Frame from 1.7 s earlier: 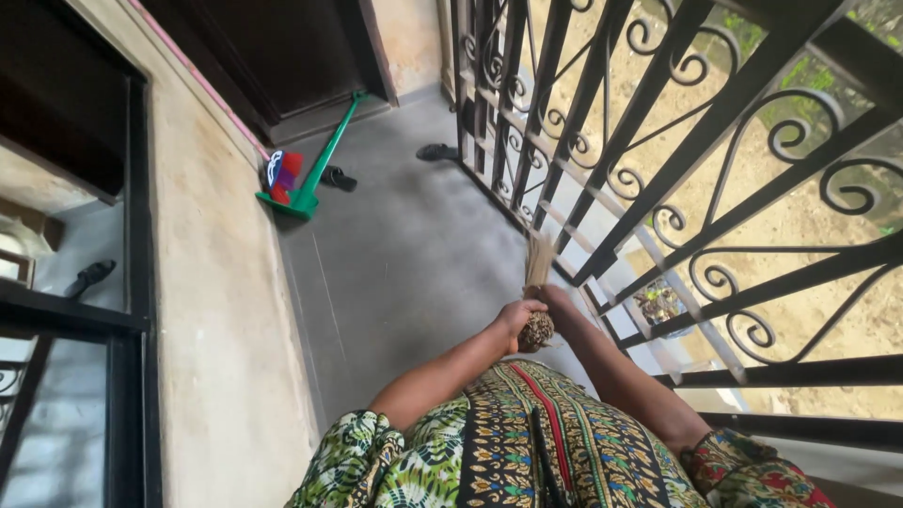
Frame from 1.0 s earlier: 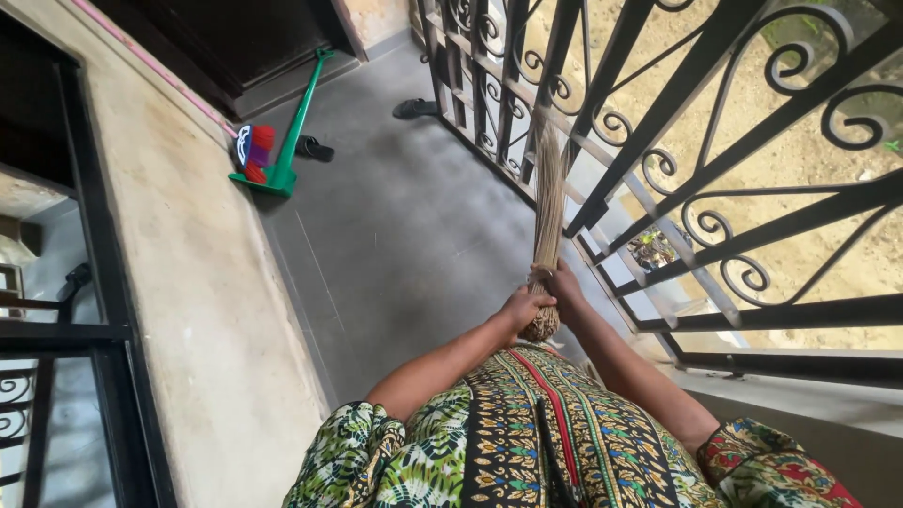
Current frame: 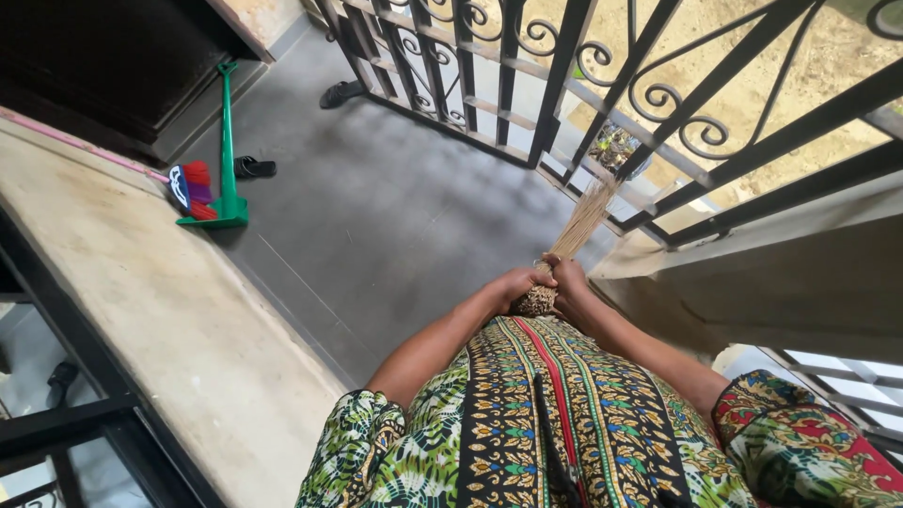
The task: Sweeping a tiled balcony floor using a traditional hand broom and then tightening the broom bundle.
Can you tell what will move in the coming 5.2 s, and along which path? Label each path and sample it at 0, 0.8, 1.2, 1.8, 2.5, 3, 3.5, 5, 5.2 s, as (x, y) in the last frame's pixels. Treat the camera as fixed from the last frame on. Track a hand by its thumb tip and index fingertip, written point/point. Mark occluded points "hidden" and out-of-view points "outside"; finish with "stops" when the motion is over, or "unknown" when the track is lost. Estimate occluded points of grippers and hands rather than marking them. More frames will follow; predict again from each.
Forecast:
straw hand broom: (571, 243) (488, 218) (468, 183) (430, 140) (487, 150) (449, 182) (335, 183) (391, 167) (395, 170)
left hand: (554, 281)/(558, 291) (466, 327)/(457, 302) (446, 387)/(416, 328) (433, 327)/(412, 304) (419, 355)/(401, 322) (398, 359)/(382, 327) (381, 320)/(365, 308) (463, 246)/(441, 209) (465, 246)/(443, 212)
right hand: (548, 253)/(544, 255) (475, 255)/(475, 253) (440, 267)/(441, 264) (458, 267)/(442, 233) outside unknown

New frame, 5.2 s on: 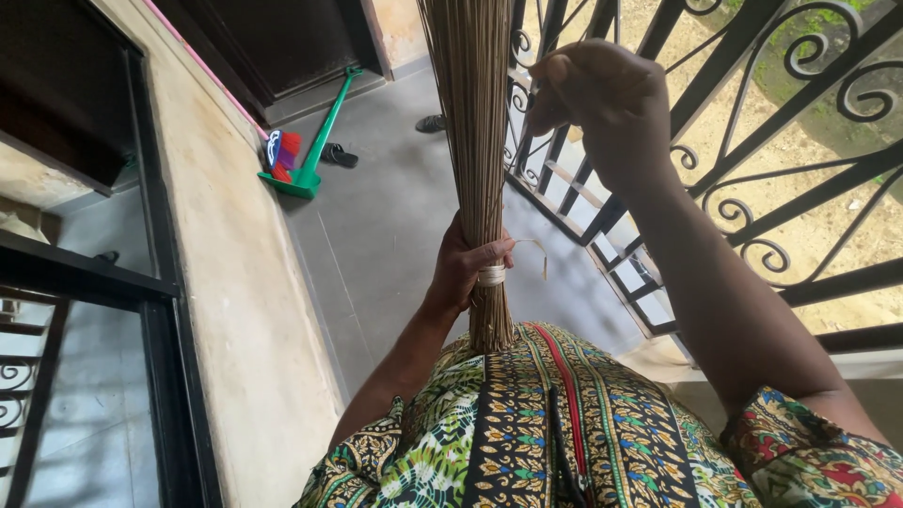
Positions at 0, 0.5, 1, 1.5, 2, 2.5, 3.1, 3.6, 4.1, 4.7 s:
straw hand broom: (477, 162) (484, 163) (481, 160) (482, 157) (486, 155) (487, 158) (539, 162) (640, 184) (585, 273) (664, 224)
left hand: (508, 243)/(501, 212) (513, 243)/(501, 216) (513, 242)/(501, 217) (514, 242)/(499, 215) (515, 243)/(501, 217) (511, 263)/(505, 229) (523, 282)/(515, 245) (600, 296)/(600, 286) (578, 318)/(578, 318) (588, 346)/(595, 297)
right hand: (559, 63)/(542, 71) (523, 109)/(512, 119) (490, 186)/(489, 188) (487, 194)/(493, 204) (487, 195)/(494, 200) (470, 231)/(478, 200) (502, 242)/(497, 225) (594, 235)/(595, 236) (558, 283)/(556, 289) (600, 272)/(616, 269)

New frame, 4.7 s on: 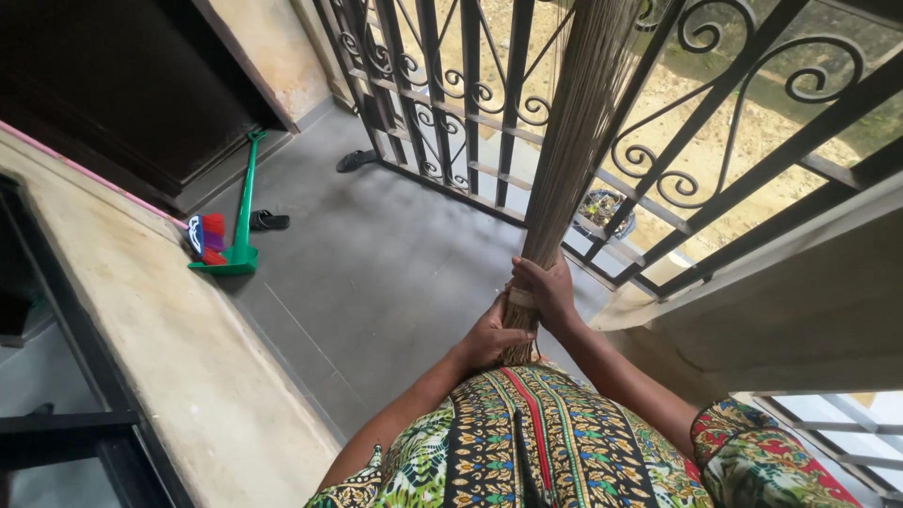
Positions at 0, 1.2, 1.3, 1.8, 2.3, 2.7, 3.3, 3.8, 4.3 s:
straw hand broom: (557, 198) (578, 290) (580, 291) (614, 306) (641, 281) (592, 289) (616, 276) (552, 338) (552, 329)
left hand: (530, 333)/(524, 283) (545, 346)/(550, 343) (547, 348)/(551, 347) (569, 359)/(575, 352) (567, 364)/(576, 335) (543, 353)/(551, 344) (532, 387)/(539, 342) (520, 380)/(527, 380) (524, 375)/(532, 378)
right hand: (517, 261)/(532, 252) (543, 303)/(541, 308) (545, 306)/(543, 313) (576, 314)/(569, 323) (589, 303)/(587, 308) (551, 304)/(547, 311) (554, 313)/(558, 315) (523, 341)/(517, 352) (526, 341)/(522, 351)

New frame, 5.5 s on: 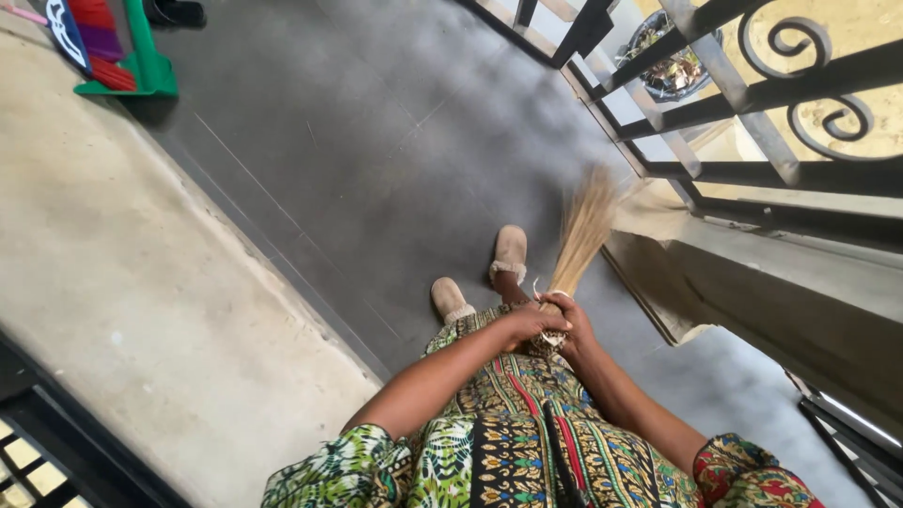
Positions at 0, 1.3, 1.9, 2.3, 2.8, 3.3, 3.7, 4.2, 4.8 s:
straw hand broom: (571, 265) (511, 135) (505, 181) (435, 217) (475, 230) (511, 235) (457, 245) (483, 268) (466, 348)
left hand: (566, 322)/(561, 319) (525, 200)/(521, 196) (504, 255)/(502, 254) (467, 274)/(468, 275) (493, 283)/(500, 286) (521, 307)/(518, 301) (512, 308)/(507, 302) (552, 290)/(557, 289) (528, 323)/(538, 319)
right hand: (547, 294)/(538, 295) (508, 184)/(520, 160) (488, 231)/(499, 218) (454, 270)/(452, 252) (470, 277)/(479, 277) (498, 292)/(502, 289) (491, 300)/(493, 290) (531, 293)/(531, 292) (514, 343)/(499, 327)

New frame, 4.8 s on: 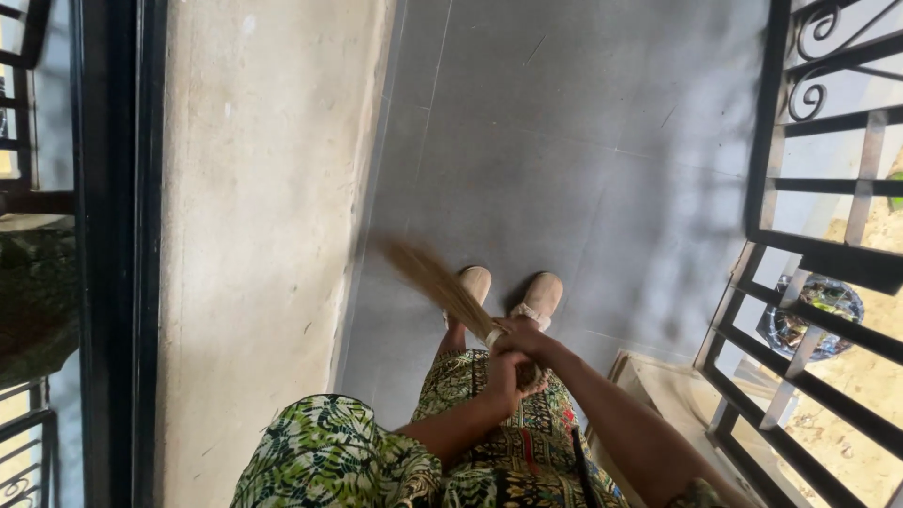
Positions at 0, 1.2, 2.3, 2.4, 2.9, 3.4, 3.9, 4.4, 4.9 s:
straw hand broom: (459, 303) (454, 221) (458, 212) (456, 242) (504, 230) (603, 196) (558, 250) (550, 308) (625, 292)
left hand: (531, 349)/(539, 354) (504, 313)/(503, 316) (501, 310)/(497, 301) (514, 326)/(511, 319) (572, 345)/(573, 336) (603, 305)/(606, 307) (587, 351)/(587, 344) (609, 415)/(610, 409) (568, 406)/(580, 385)
right hand: (499, 346)/(495, 316) (473, 298)/(485, 257) (476, 291)/(492, 250) (483, 309)/(493, 272) (533, 323)/(545, 281) (584, 275)/(610, 243) (566, 328)/(580, 299) (577, 393)/(589, 358) (562, 364)/(587, 350)

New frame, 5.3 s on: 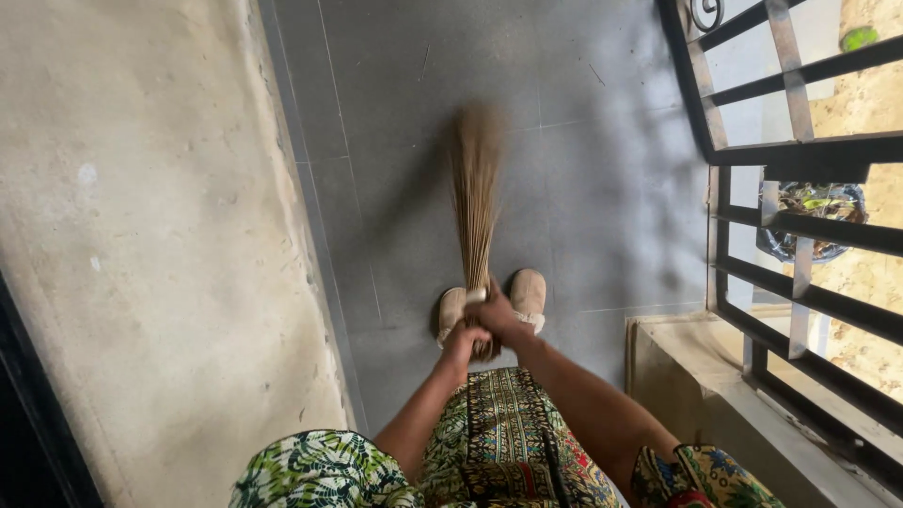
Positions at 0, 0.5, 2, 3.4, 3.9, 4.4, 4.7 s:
straw hand broom: (476, 233) (568, 312) (617, 182) (484, 208) (424, 272) (492, 182) (433, 266)
left hand: (489, 335)/(483, 321) (527, 359)/(526, 359) (589, 258)/(580, 254) (486, 312)/(485, 306) (504, 358)/(506, 355) (533, 299)/(537, 294) (514, 329)/(519, 329)
right hand: (468, 312)/(489, 276) (520, 335)/(517, 335) (575, 231)/(580, 225) (467, 288)/(481, 277) (462, 334)/(472, 308) (502, 259)/(511, 244) (473, 314)/(478, 288)

